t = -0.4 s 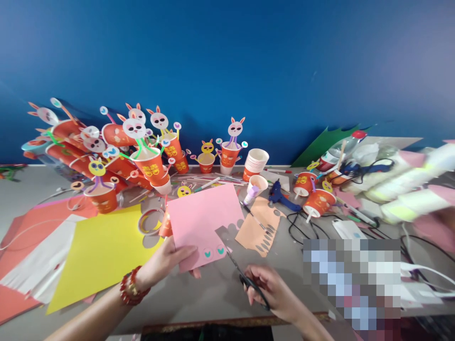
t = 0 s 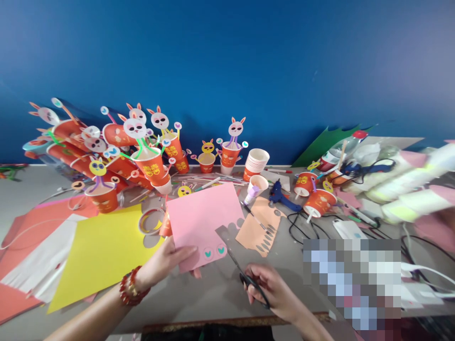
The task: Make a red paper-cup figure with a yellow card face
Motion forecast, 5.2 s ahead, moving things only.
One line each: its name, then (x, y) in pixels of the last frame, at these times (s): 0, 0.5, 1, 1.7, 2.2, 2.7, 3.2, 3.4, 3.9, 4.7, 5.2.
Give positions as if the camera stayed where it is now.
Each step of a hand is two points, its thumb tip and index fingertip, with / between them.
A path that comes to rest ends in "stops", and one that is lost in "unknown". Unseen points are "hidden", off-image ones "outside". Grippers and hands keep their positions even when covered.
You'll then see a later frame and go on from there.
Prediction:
pink card sheet with teal hearts: (203, 225) (203, 226) (203, 226) (208, 226) (212, 226) (216, 226) (222, 226) (225, 227) (229, 228) (244, 223) (230, 239)
black-handled scissors: (245, 278) (244, 279) (245, 278) (247, 280) (248, 282) (250, 283) (251, 284) (251, 285) (251, 287) (244, 275) (240, 285)
left hand: (198, 245)/(201, 261) (195, 246)/(199, 257) (197, 246)/(200, 263) (198, 244)/(198, 265) (198, 243)/(200, 259) (200, 241)/(202, 254) (203, 239)/(203, 251) (204, 239)/(203, 250) (204, 238)/(203, 243) (213, 238)/(214, 241) (218, 245)/(219, 253)
right hand: (243, 287)/(255, 289) (244, 288)/(254, 289) (245, 289)/(256, 290) (249, 290)/(258, 290) (251, 292)/(260, 291) (253, 293)/(263, 291) (257, 296)/(263, 294) (257, 296)/(263, 294) (257, 297)/(262, 294) (241, 281)/(252, 285) (241, 284)/(246, 290)

